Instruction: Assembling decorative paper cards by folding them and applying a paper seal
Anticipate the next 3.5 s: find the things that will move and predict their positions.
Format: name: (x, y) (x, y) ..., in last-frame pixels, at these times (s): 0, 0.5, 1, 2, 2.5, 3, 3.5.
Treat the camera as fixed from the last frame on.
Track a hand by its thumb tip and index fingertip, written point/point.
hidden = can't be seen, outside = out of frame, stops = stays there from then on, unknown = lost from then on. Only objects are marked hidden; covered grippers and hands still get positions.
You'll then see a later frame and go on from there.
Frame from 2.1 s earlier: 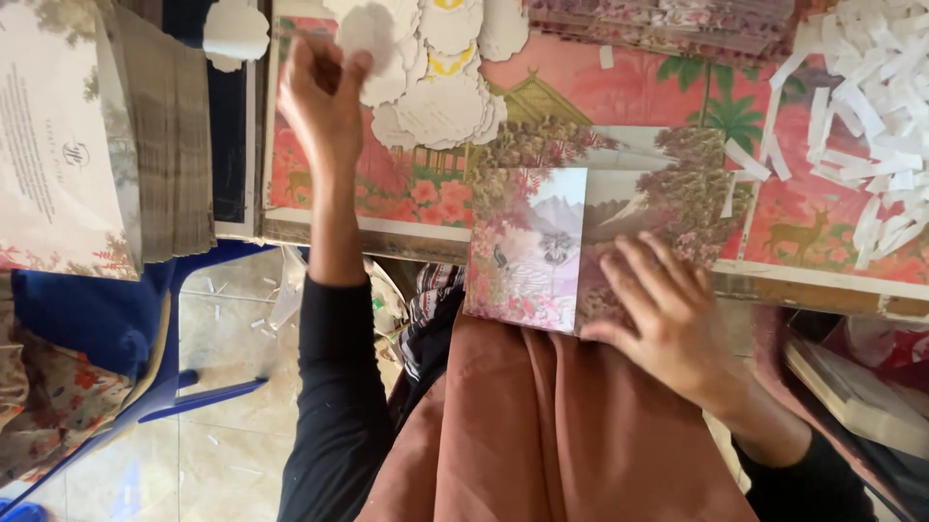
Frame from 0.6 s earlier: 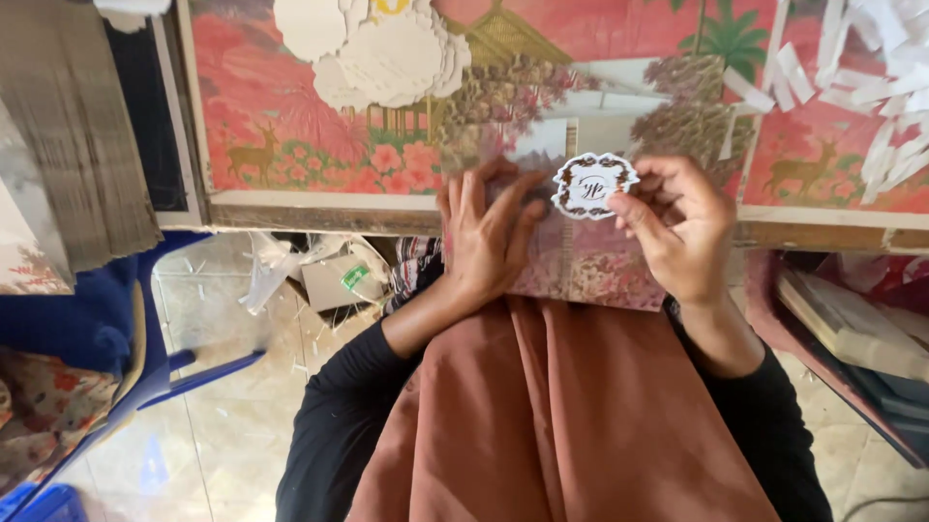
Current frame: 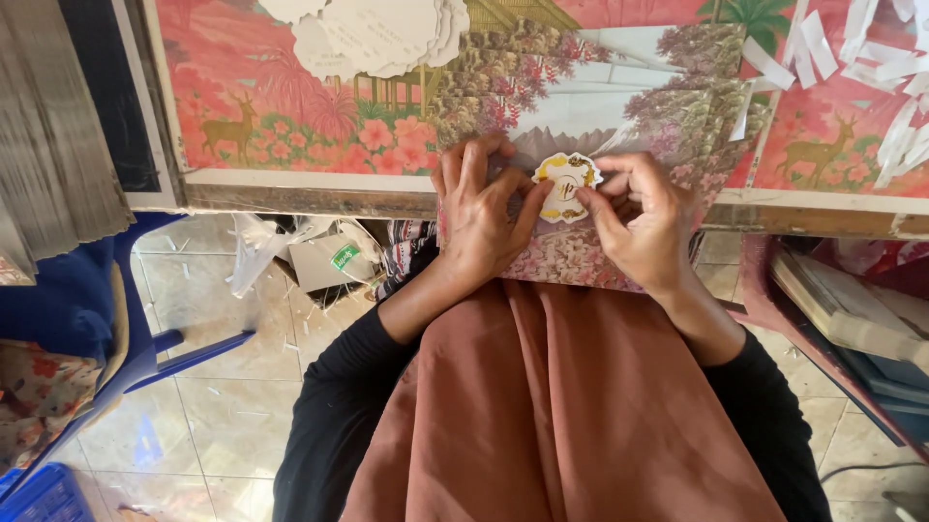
floral gatefold card: hidden hidden outside (567, 176) stops
white and gold paper seal: hidden hidden outside (626, 187) (645, 176) (629, 174) (622, 155)
white tape backing strip: hidden hidden hidden hidden hidden (697, 132) (756, 51)
left hand: (548, 183)/(520, 200) (527, 175)/(486, 166) (278, 13)/(244, 6) (603, 200)/(614, 172) (621, 200)/(630, 183) (603, 189)/(611, 166) (553, 177)/(547, 144)
right hand: (581, 186)/(600, 162) (647, 75)/(688, 57) outside (637, 179)/(649, 142) (664, 148)/(661, 144) (734, 127)/(722, 136) (631, 163)/(649, 172)

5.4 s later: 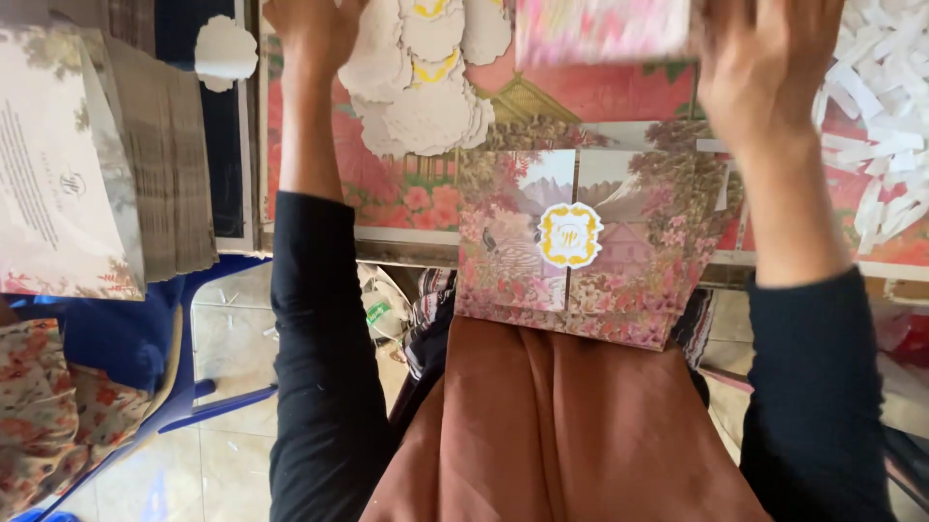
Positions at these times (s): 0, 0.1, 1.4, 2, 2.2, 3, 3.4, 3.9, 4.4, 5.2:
floral gatefold card: (639, 29) (643, 63) (579, 247) (579, 247) (579, 247) (566, 248) (566, 249) (566, 249) (576, 243) (588, 253)
white and gold paper seal: hidden hidden (595, 243) (626, 238) (613, 221) (580, 237) (558, 244) (558, 244) (574, 252) (574, 252)
white tape backing strip: hidden hidden hidden (667, 195) (708, 87) hidden hidden hidden hidden hidden
right hand: (696, 7)/outside (696, 41)/(711, 12) (601, 216)/(605, 198) (679, 198)/(676, 209) (592, 270)/(643, 211) (600, 249)/(619, 219) (579, 250)/(589, 220) (575, 241)/(590, 216) (643, 158)/(668, 81) unknown

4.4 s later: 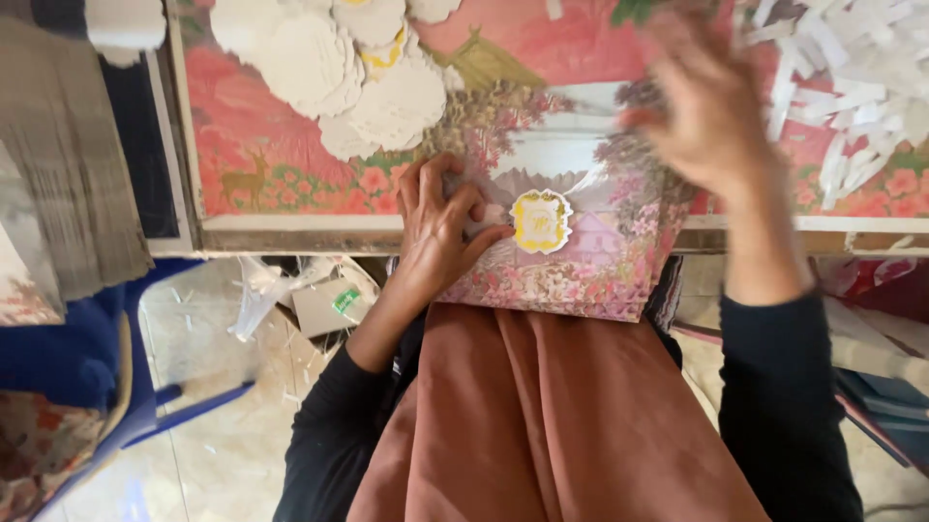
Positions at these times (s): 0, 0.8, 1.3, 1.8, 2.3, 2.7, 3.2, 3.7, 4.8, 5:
floral gatefold card: hidden hidden (660, 12) (549, 228) (549, 228) (549, 228) (549, 228) (549, 228) (542, 230) (542, 231)
white and gold paper seal: hidden hidden hidden hidden (298, 75) (286, 77) (546, 171) (575, 167) (540, 213) (539, 214)
left hand: (512, 228)/(470, 212) (475, 164)/(446, 145) (334, 81)/(279, 29) (321, 82)/(279, 44) (309, 83)/(252, 57) (282, 69)/(258, 78) (551, 195)/(543, 172) (560, 192)/(556, 168) (524, 211)/(501, 224) (525, 211)/(499, 228)

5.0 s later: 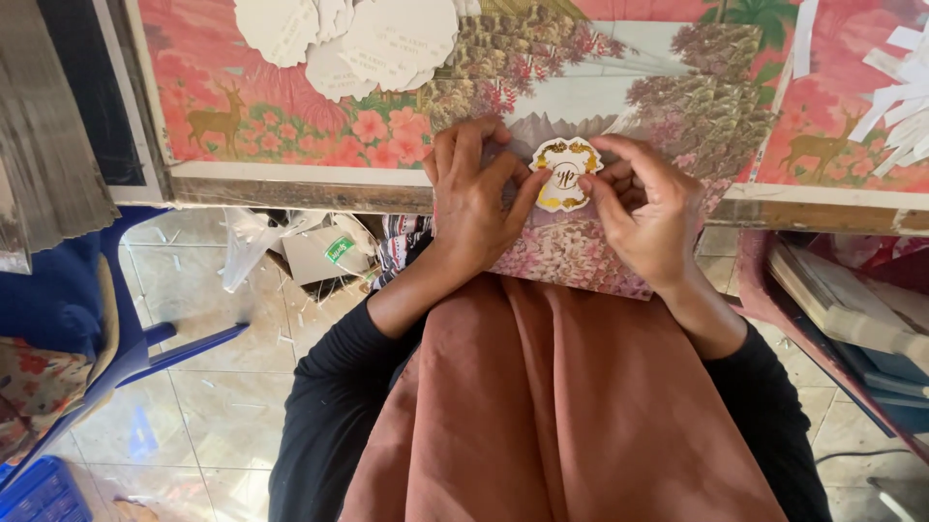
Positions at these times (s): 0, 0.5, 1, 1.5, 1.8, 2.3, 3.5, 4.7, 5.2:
floral gatefold card: (569, 196) (570, 180) (595, 133) hidden hidden hidden hidden hidden hidden
floral gatefold card: hidden hidden hidden (616, 149) (660, 183) (660, 183) (660, 183) (600, 143) (599, 137)
white and gold paper seal: (565, 174) (565, 173) (595, 129) hidden hidden hidden hidden hidden hidden
white and gold paper seal: hidden hidden hidden (250, 56) (608, 205) (672, 146) (795, 87) (625, 131) (627, 170)
left hand: (549, 170)/(518, 188) (553, 287)/(570, 219) (433, 83)/(400, 43) (288, 62)/(272, 68) (536, 155)/(516, 129) (565, 160)/(569, 175) (419, 32)/outside (582, 135)/(546, 149) (503, 104)/(478, 93)
right hand: (586, 171)/(594, 140) (633, 99)/(678, 64) unknown

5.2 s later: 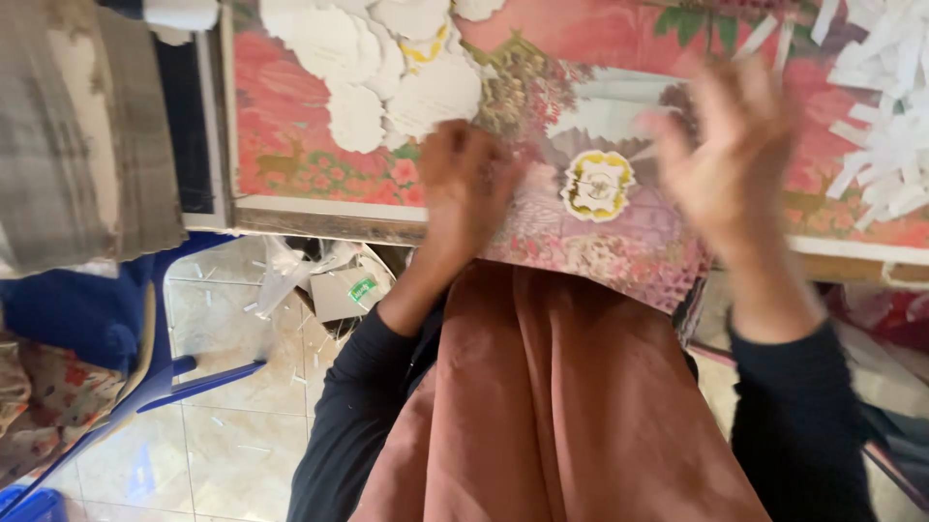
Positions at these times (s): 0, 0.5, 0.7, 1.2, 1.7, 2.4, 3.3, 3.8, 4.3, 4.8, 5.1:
floral gatefold card: hidden hidden (677, 82) (612, 189) (611, 190) (611, 190) (594, 187) (600, 192) (605, 201) (617, 279) hidden
floral gatefold card: hidden hidden hidden (650, 54) (650, 54) (650, 54) (650, 54) (650, 54) (645, 51) (706, 131) (606, 194)
white and gold paper seal: hidden (357, 130) (351, 125) (552, 161) (626, 201) (634, 186) (599, 189) (597, 190) (602, 194) hidden hidden
left hand: (516, 157)/(496, 148) (349, 150)/(334, 144) (367, 126)/(350, 137) (530, 176)/(524, 169) (625, 224)/(630, 210) (616, 214)/(622, 180) (584, 191)/(554, 203) (585, 194)/(547, 212) (606, 234)/(608, 184) (549, 196)/(545, 156) (339, 74)/outside

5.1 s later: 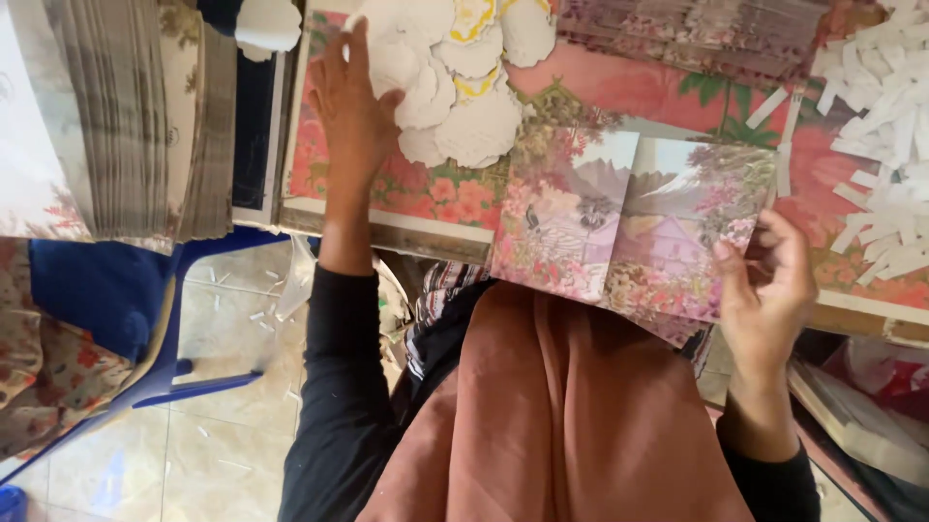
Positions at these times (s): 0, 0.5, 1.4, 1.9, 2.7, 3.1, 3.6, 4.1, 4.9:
white and gold paper seal: (386, 61) (394, 67) (664, 211) (655, 190) (629, 213) (615, 217) (614, 215) (614, 216) hidden
left hand: (393, 97)/(360, 20) (373, 98)/(363, 62) (657, 234)/(677, 217) (644, 212)/(656, 193) (603, 211)/(585, 214) (598, 218)/(573, 228) (594, 223)/(562, 229) (434, 76)/(416, 40) (614, 216)/(624, 211)
right hand: (721, 241)/(758, 217) (739, 239)/(784, 213) (690, 198)/(691, 185) (834, 182)/(842, 162) (641, 210)/(634, 213) (627, 211)/(647, 197) (656, 153)/(690, 140) unknown

